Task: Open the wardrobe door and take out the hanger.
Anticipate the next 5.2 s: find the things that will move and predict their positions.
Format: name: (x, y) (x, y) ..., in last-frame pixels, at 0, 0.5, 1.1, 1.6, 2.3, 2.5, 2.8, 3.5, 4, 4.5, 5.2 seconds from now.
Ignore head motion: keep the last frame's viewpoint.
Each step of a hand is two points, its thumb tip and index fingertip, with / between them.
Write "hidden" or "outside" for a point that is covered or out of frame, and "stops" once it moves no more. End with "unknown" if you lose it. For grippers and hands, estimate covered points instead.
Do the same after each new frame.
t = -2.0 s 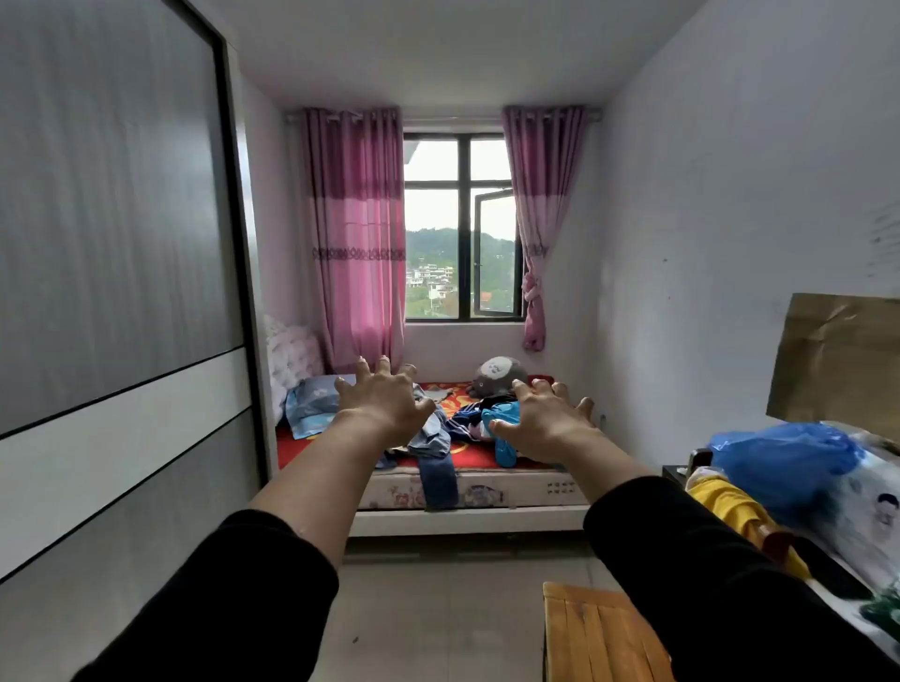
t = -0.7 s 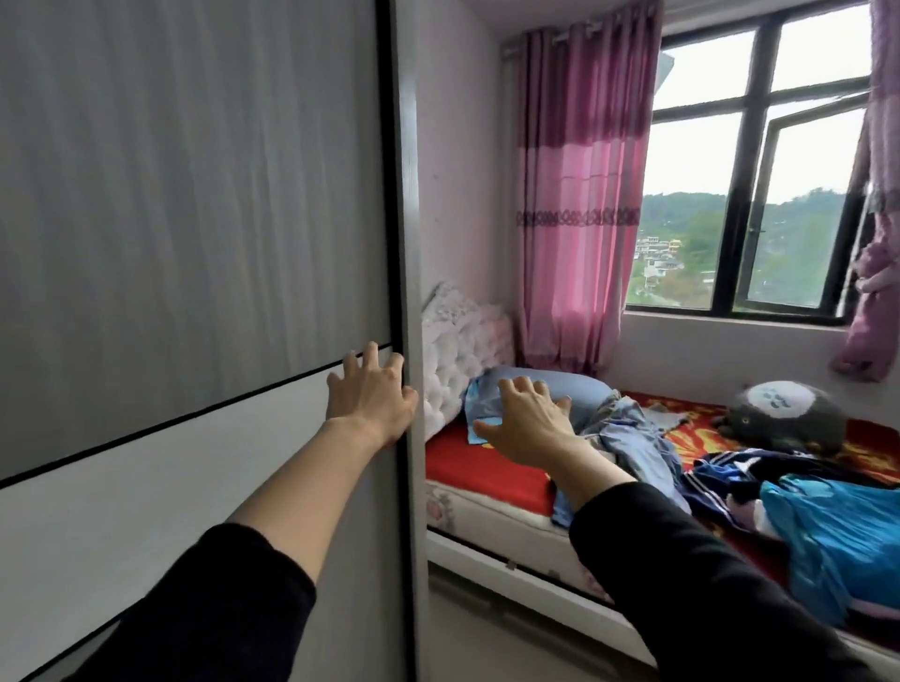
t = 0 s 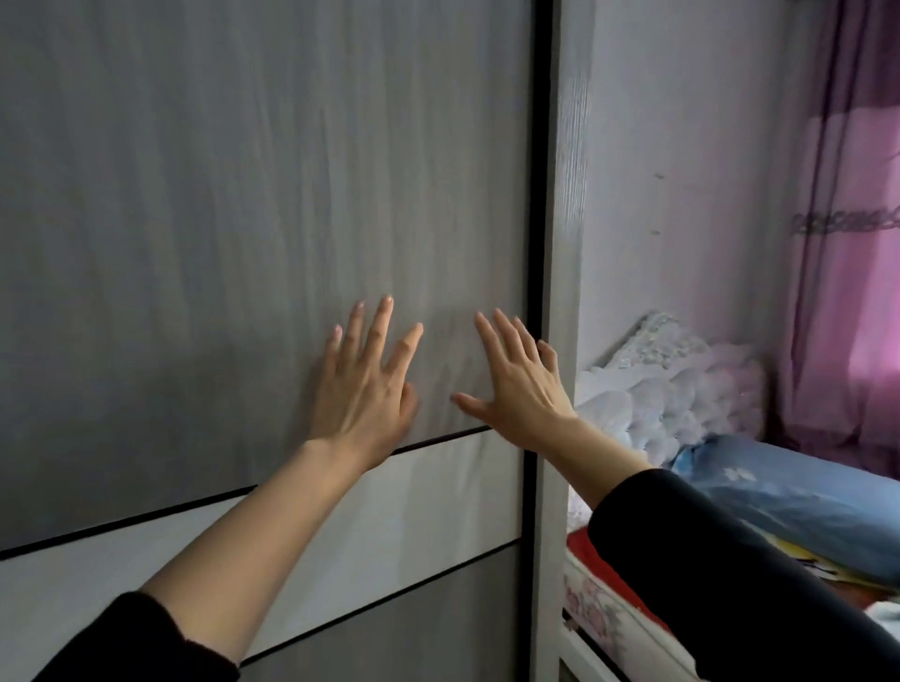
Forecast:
grey sliding wardrobe door: (267, 323) (267, 332) (239, 367) (36, 393) outside outside outside outside hidden hidden hidden
green hanger: hidden hidden hidden hidden hidden hidden hidden hidden hidden (409, 308) (396, 325)
left hand: (403, 385)/(406, 329) (392, 394)/(367, 330) (339, 405)/(310, 334) (152, 439)/(108, 355) outside outside outside (98, 372)/(122, 313) (326, 268)/(326, 230) (319, 259)/(320, 220) (325, 259)/(322, 214)
right hand: (450, 389)/(480, 306) (424, 417)/(426, 328) (378, 427)/(379, 326) (219, 461)/(209, 349) outside outside outside (200, 373)/(206, 338) (388, 302)/(394, 280) (415, 280)/(413, 281) (380, 267)/(382, 270)

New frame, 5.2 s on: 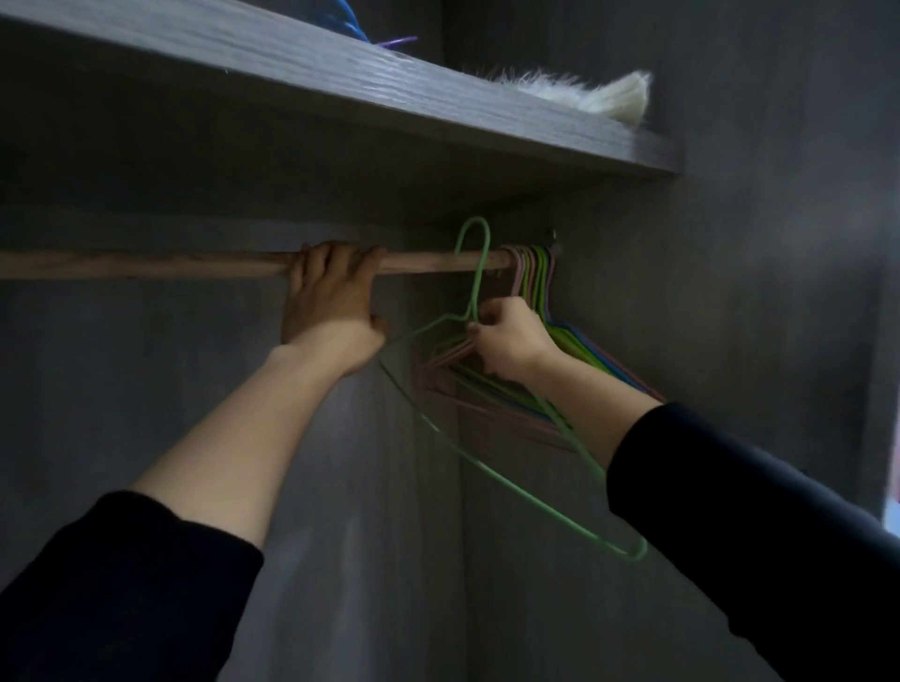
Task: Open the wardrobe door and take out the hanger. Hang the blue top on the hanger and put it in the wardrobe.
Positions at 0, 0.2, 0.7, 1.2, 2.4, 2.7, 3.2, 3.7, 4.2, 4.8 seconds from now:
green hanger: (499, 415) (547, 448) outside hidden hidden hidden hidden hidden hidden hidden
left hand: (381, 312)/(377, 239) (422, 335)/(407, 272) outside unknown
right hand: (469, 321)/(469, 325) (514, 345)/(527, 372) outside unknown

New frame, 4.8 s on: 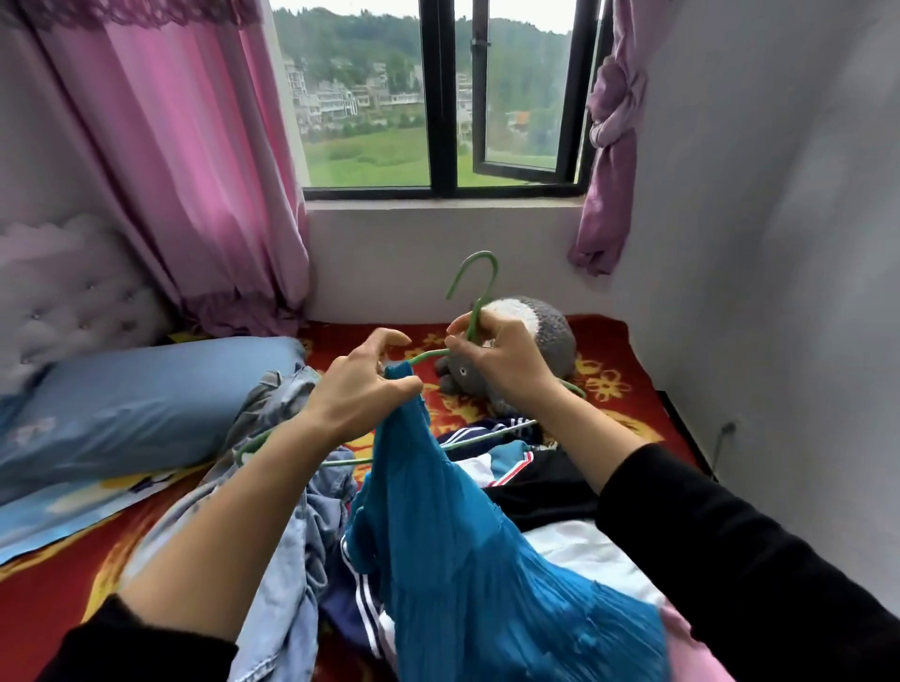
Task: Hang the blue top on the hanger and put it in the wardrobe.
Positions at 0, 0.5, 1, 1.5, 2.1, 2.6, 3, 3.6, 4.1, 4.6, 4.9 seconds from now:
green hanger: (443, 387) (427, 369) (435, 388) (405, 378) (391, 413) (370, 349) (289, 206) outside hidden hidden hidden
blue pleated top: (464, 570) (437, 556) (423, 583) (433, 580) (484, 548) (458, 503) (425, 413) (94, 508) hidden hidden hidden
left hand: (423, 381)/(413, 350) (376, 346)/(364, 371) (365, 352)/(357, 379) (337, 370)/(332, 396) (363, 402)/(351, 417) (331, 331)/(321, 355) (215, 183)/(210, 215) unknown
right hand: (444, 339)/(449, 331) (449, 440)/(440, 444) (395, 483)/(392, 501) (474, 430)/(472, 427) (578, 368)/(569, 353) (524, 305)/(522, 332) (485, 144)/(495, 133) outside unknown

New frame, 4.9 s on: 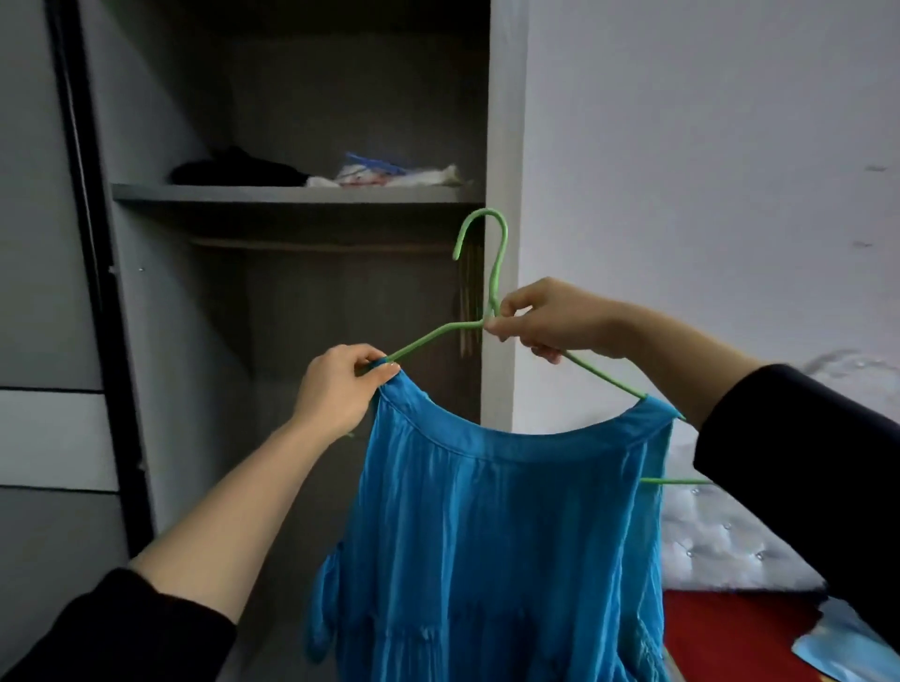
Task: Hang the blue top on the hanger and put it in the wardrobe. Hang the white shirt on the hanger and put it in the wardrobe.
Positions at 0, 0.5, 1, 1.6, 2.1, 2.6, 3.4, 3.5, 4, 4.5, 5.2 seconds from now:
green hanger: (499, 373) (349, 359) (275, 313) (239, 297) (192, 309) (214, 324) hidden hidden hidden hidden hidden
blue pleated top: (506, 548) (346, 441) (263, 366) (223, 330) (211, 342) (217, 354) hidden hidden hidden hidden hidden
pink hanger: hidden hidden hidden hidden hidden hidden (439, 308) (447, 307) (442, 295) (414, 323) (445, 458)
left hand: (394, 363)/(389, 362) (278, 337)/(280, 336) (224, 284)/(225, 278) (193, 231)/(201, 242) (202, 233)/(207, 229) (228, 246)/(227, 231) (382, 248)/(388, 246) (383, 249)/(387, 247) (380, 248)/(387, 246) (379, 279)/(384, 257) (428, 363)/(446, 351)
right hand: (481, 322)/(503, 344) (323, 316)/(336, 329) (261, 281)/(266, 292) (237, 263)/(231, 268) (210, 277)/(208, 276) (263, 278)/(265, 282) (437, 280)/(443, 271) (449, 279)/(454, 272) (441, 272)/(442, 272) (405, 284)/(407, 295) (444, 398)/(434, 416)

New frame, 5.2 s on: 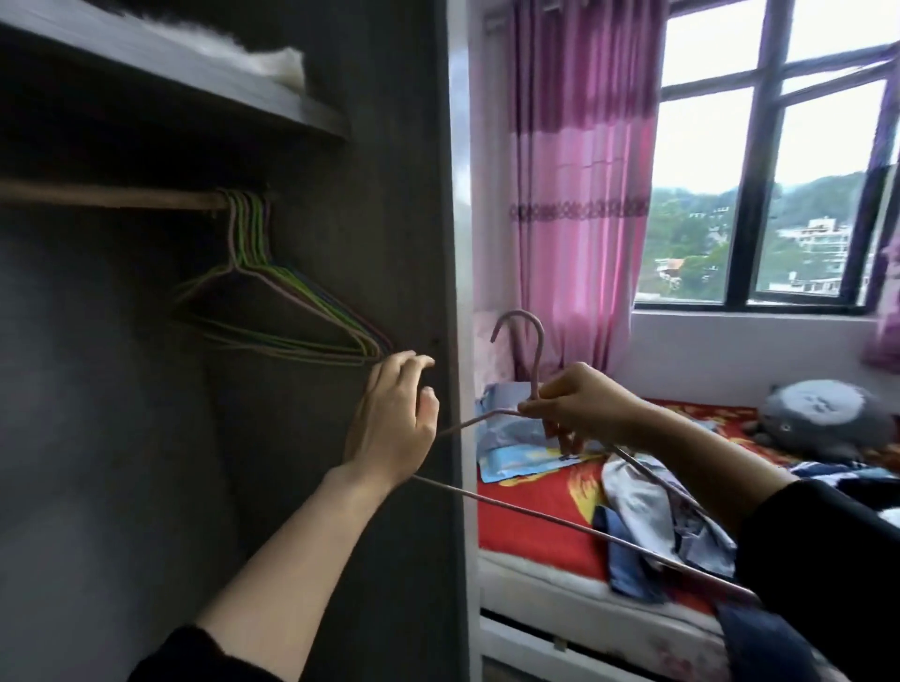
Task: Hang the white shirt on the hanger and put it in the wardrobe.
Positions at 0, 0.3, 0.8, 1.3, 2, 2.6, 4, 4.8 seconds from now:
pink hanger: (555, 471) (723, 475) outside outside outside outside outside outside
left hand: (429, 384)/(430, 358) (618, 393)/(616, 370) (873, 436)/(861, 419) outside outside outside outside outside
right hand: (518, 407)/(543, 431) (711, 423)/(728, 443) outside outside outside outside outside outside

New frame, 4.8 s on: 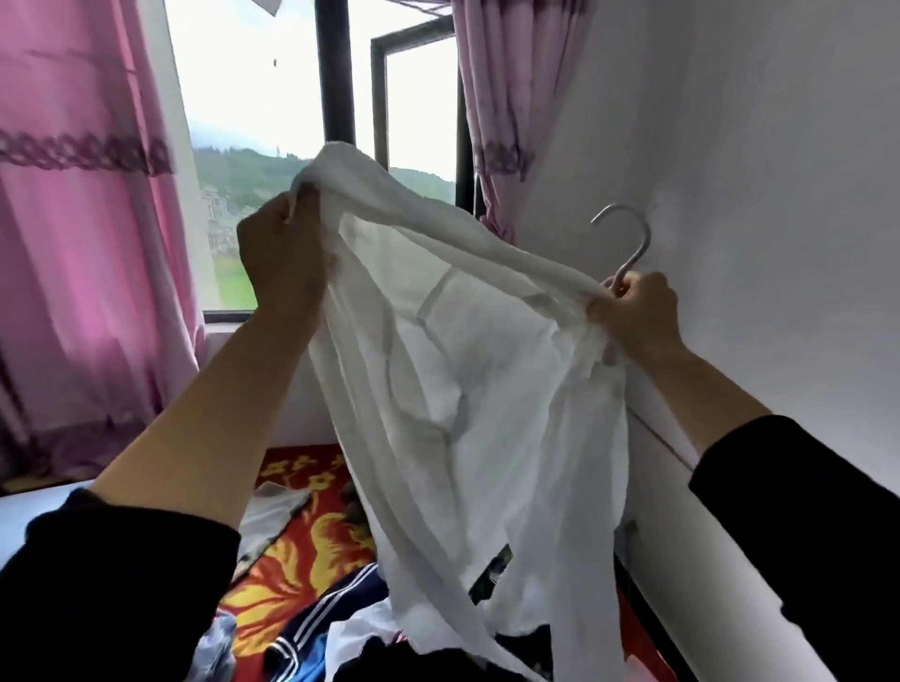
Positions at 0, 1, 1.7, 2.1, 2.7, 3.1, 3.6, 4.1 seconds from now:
pink hanger: (612, 302) (553, 483) (474, 537) (464, 528) (472, 545) (427, 531) (405, 513) (391, 505)
white shirt: (478, 408) (396, 626) (417, 613) (412, 629) (398, 629) (399, 616) (384, 597) (379, 605)
left hand: (312, 188)/(318, 231) (378, 394)/(378, 403) (434, 415)/(443, 427) (428, 477)/(421, 451) (430, 472)/(463, 474) (389, 462)/(408, 458) (371, 453)/(391, 445) (369, 455)/(386, 447)
right hand: (581, 304)/(591, 309) (569, 424)/(559, 438) (457, 487)/(454, 507) (456, 475)/(465, 489) (429, 543)/(434, 549) (462, 538)/(479, 541) (519, 476)/(526, 500) (563, 516)/(555, 524)

